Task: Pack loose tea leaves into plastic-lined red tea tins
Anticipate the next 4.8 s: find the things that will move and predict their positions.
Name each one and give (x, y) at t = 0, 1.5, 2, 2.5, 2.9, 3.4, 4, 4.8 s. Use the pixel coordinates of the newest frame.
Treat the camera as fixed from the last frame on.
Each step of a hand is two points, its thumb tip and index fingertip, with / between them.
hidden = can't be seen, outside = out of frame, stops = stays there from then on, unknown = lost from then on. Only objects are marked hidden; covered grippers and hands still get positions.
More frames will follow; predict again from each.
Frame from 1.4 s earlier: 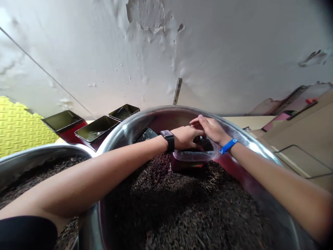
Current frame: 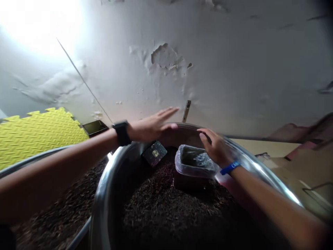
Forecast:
smaller steel basin: (49, 198) outside hidden (166, 105) (196, 86) (202, 63) (242, 2) outside
right hand: (204, 136)/(198, 131) outside outside (237, 107)/(245, 110) (266, 98)/(273, 97) (273, 96)/(276, 95) (319, 92)/(330, 86) unknown

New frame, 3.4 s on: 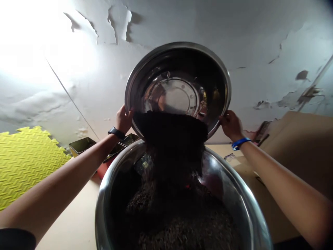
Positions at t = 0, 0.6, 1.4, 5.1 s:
smaller steel basin: (178, 96) (194, 72) (206, 62) hidden
left hand: (133, 109)/(133, 110) (135, 103)/(134, 104) (126, 99)/(126, 104) unknown
right hand: (220, 118)/(221, 117) (237, 117)/(240, 115) unknown

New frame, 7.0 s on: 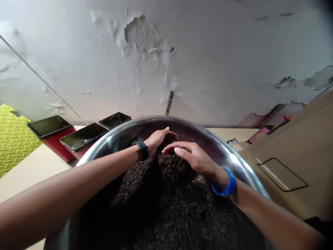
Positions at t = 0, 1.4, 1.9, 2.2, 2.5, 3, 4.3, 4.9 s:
clear plastic liner bag: hidden (175, 160) (177, 158) (177, 158) (178, 158) (172, 152) (177, 156) (178, 155)
left hand: (170, 128)/(178, 137) (169, 145)/(172, 147) (165, 143)/(170, 143) (169, 153)/(172, 152) (171, 155)/(175, 146) (166, 137)/(168, 140) (164, 138)/(164, 143) (168, 139)/(164, 151)
right hand: (176, 151)/(165, 153) (189, 158)/(178, 162) (147, 247)/(135, 202) (145, 234)/(145, 211) (150, 212)/(151, 203) (160, 178)/(151, 170) (146, 242)/(138, 214) (190, 141)/(192, 148)

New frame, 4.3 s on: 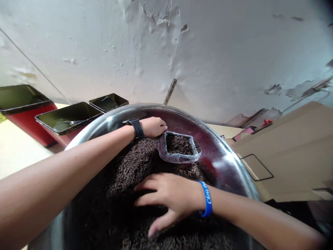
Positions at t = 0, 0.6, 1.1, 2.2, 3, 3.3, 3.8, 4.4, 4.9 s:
clear plastic liner bag: (179, 148) (180, 147) (181, 144) (187, 133) (188, 138) (184, 134) (190, 135) (184, 138) (184, 139)
left hand: (169, 128)/(166, 133) (172, 130)/(167, 142) (173, 132)/(169, 134) (178, 117)/(176, 120) (189, 139)/(183, 138) (186, 137)/(183, 138) (181, 142)/(183, 141) (176, 138)/(179, 138) (175, 135)/(177, 135)
right hand: (154, 233)/(142, 205) (194, 134)/(194, 141) (195, 141)/(192, 137) (210, 128)/(207, 116) (198, 134)/(191, 128) (181, 148)/(179, 134) (186, 138)/(185, 144) (183, 141)/(182, 134) (183, 145)/(182, 136)

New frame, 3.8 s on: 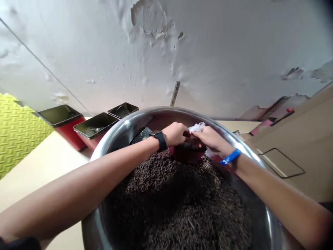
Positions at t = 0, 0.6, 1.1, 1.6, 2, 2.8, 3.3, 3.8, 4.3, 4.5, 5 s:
clear plastic liner bag: (196, 130) (190, 133) (191, 134) (186, 140) (186, 139) (187, 140) (186, 140) (185, 142) (186, 140) (185, 140) (185, 142)
dark tin lid with gold emblem: (143, 136) (143, 136) (143, 136) (143, 137) (143, 137) (171, 108) (176, 110) (175, 111) (175, 112) (175, 113) (179, 114)
left hand: (188, 138)/(190, 137) (183, 134)/(186, 134) (182, 132)/(184, 132) unknown
right hand: (192, 133)/(192, 139) (190, 136)/(188, 130) (190, 140)/(189, 132) (191, 136)/(188, 135) (193, 145)/(185, 136) (192, 133)/(191, 133) (191, 138)/(192, 136) (190, 142)/(186, 140) (187, 137)/(191, 139) (187, 132)/(191, 134) (192, 138)/(195, 142)

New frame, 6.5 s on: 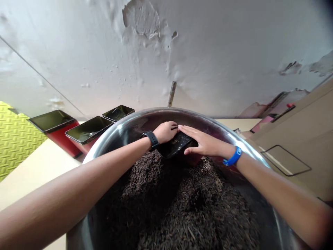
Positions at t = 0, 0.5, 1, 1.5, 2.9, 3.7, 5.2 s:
red tea tin: (186, 153) (186, 153) (186, 153) (186, 153) (186, 153) (190, 147) (269, 139)
dark tin lid with gold emblem: (178, 144) (186, 137) (188, 138) (186, 141) (188, 141) (192, 134) (269, 133)
left hand: (180, 129)/(178, 125) (187, 148)/(185, 126) (193, 150)/(192, 122) (187, 154)/(188, 128) (182, 152)/(185, 129) (165, 118)/(164, 122) unknown
right hand: (186, 152)/(179, 127) (188, 147)/(181, 126) (196, 150)/(187, 125) (196, 151)/(186, 130) (200, 155)/(185, 130) (198, 154)/(192, 124) (218, 115)/(223, 107)

